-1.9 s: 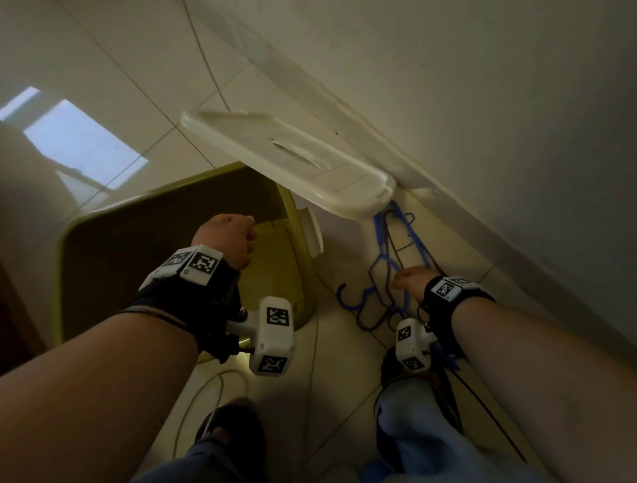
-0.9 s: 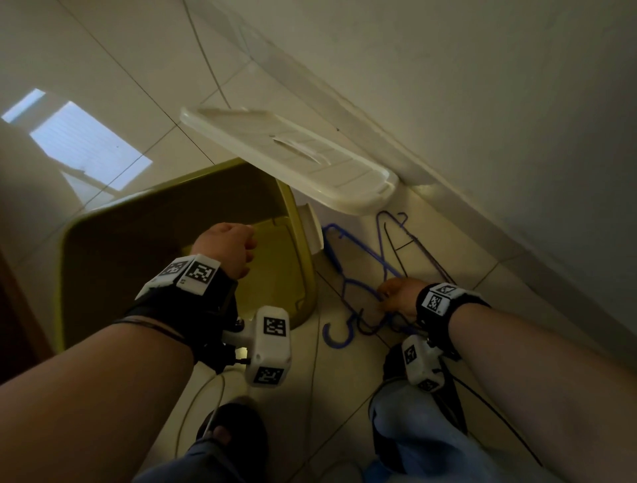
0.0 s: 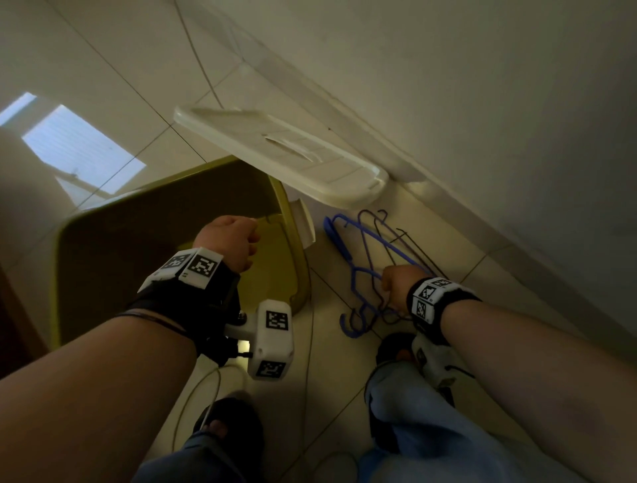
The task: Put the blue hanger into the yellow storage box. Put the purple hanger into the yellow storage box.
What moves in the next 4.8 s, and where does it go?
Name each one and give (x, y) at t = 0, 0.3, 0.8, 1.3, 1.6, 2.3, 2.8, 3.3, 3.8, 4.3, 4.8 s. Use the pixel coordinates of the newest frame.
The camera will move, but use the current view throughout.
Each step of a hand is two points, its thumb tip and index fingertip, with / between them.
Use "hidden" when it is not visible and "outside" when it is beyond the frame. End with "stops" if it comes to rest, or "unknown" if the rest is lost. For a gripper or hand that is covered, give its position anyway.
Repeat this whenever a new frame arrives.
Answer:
blue plastic hanger: (378, 273) (384, 279) (365, 267) (348, 262) (338, 263) (166, 251) (127, 286) (169, 274) (175, 268) (212, 244) (212, 244)
left hand: (254, 218)/(257, 217) (251, 224)/(256, 227) (243, 225)/(248, 227) (236, 221)/(242, 227) (246, 219)/(253, 224) (155, 226)/(169, 237) (119, 273)/(135, 279) (142, 269)/(174, 276) (148, 254)/(177, 263) (192, 213)/(205, 217) (220, 210)/(228, 218)
right hand: (394, 297)/(389, 286) (410, 290)/(394, 280) (404, 277)/(382, 266) (381, 275)/(363, 257) (381, 281)/(360, 260) (245, 235)/(231, 216) (255, 267)/(234, 233) (254, 244)/(243, 222) (298, 226)/(296, 215) (337, 248)/(337, 233) (380, 282)/(380, 275)

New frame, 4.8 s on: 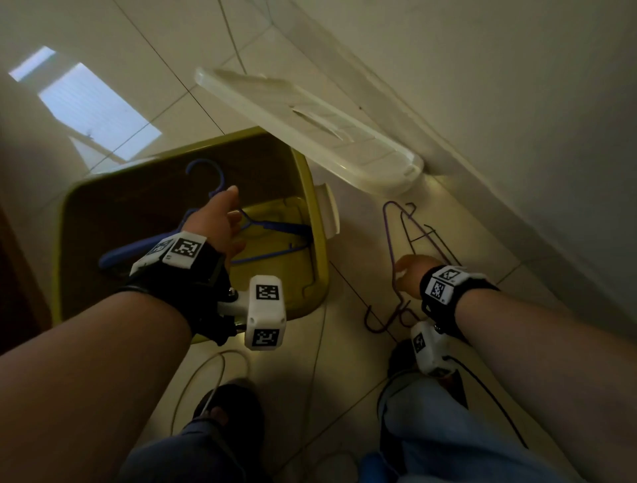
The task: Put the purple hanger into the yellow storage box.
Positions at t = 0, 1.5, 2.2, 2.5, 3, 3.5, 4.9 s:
purple hanger: (410, 259) (425, 248) (424, 246) (457, 254) (609, 402) hidden (500, 329)
left hand: (237, 189)/(244, 198) (236, 193)/(248, 208) (258, 198)/(268, 214) (281, 193)/(290, 209) (299, 200)/(306, 215) (297, 194)/(302, 203) (296, 199)/(286, 159)
right hand: (401, 281)/(401, 274) (408, 297)/(405, 290) (383, 280)/(379, 266) (395, 262)/(391, 263) (398, 249)/(390, 251) (419, 228)/(414, 235) (406, 203)/(411, 214)

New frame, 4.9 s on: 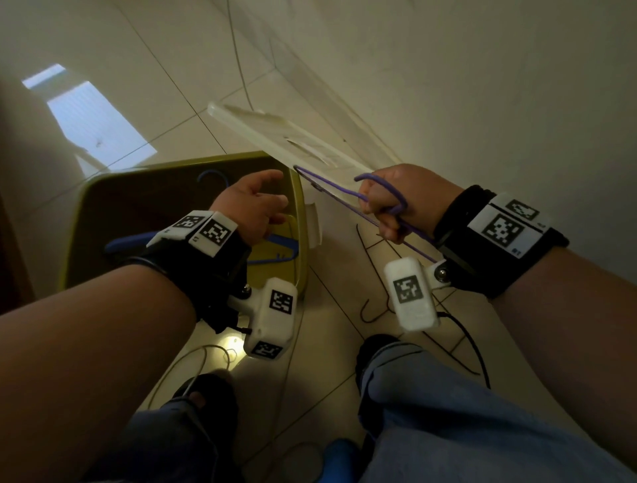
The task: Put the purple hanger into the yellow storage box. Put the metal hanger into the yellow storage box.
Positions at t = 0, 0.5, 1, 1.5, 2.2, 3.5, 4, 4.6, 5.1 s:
purple hanger: (370, 207) (304, 201) (198, 185) (172, 217) (164, 217) (213, 240) (251, 238) stops
thin dark metal hanger: (413, 297) (413, 297) (413, 297) (413, 297) (413, 297) (413, 297) (413, 297) (413, 297) (394, 267)
left hand: (286, 197)/(281, 168) (282, 192)/(281, 165) (131, 164)/(138, 170) (125, 196)/(125, 196) (132, 180)/(140, 187) (209, 219)/(209, 218) (260, 220)/(263, 218) (275, 221)/(279, 219) (270, 220)/(275, 220)
right hand: (367, 203)/(369, 209) (302, 202)/(303, 207) (261, 182)/(259, 174) (234, 207)/(226, 207) (241, 229)/(232, 228) (273, 217)/(265, 209) (347, 251)/(345, 247) (377, 292)/(381, 282) (384, 282)/(385, 277)

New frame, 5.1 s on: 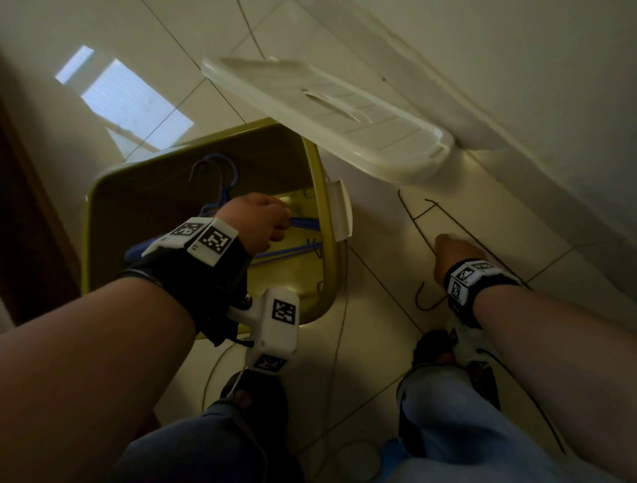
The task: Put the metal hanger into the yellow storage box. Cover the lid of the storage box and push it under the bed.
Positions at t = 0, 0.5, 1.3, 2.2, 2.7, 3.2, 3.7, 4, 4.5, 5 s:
thin dark metal hanger: (460, 251) (438, 263) hidden outside (47, 315) (141, 285) (167, 284) stops
white storage box lid: (333, 115) (333, 115) (333, 115) (333, 115) (333, 115) (333, 115) (333, 115) (313, 95) (317, 101) (246, 96)
left hand: (289, 211)/(295, 212) (305, 213)/(314, 217) (223, 190)/(178, 127) outside outside outside outside (2, 222)/(30, 222) (9, 240)/(19, 252) outside
right hand: (444, 263)/(444, 255) (445, 261)/(423, 251) (355, 202)/(299, 222) outside (173, 193)/(151, 216) (184, 205)/(190, 178) (246, 157)/(244, 124) (298, 144)/(313, 118) (312, 144)/(319, 124) (238, 156)/(240, 117)

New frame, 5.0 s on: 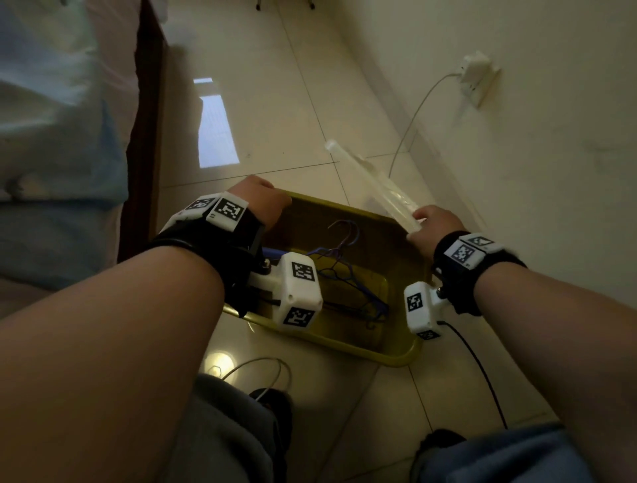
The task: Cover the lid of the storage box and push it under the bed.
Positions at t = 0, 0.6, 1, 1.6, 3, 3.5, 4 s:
white storage box lid: (388, 197) (329, 233) (326, 252) (325, 250) (327, 259) (325, 257) (324, 263)
left hand: (288, 195)/(286, 209) (263, 193)/(262, 201) (263, 195)/(256, 199) (275, 197)/(267, 198) (292, 202)/(281, 205) (299, 203)/(285, 204) (300, 204)/(288, 205)
right hand: (409, 236)/(414, 215) (350, 301)/(337, 276) (341, 334)/(326, 313) (362, 288)/(376, 262) (410, 322)/(426, 323) (409, 292)/(438, 303) (403, 305)/(420, 315)

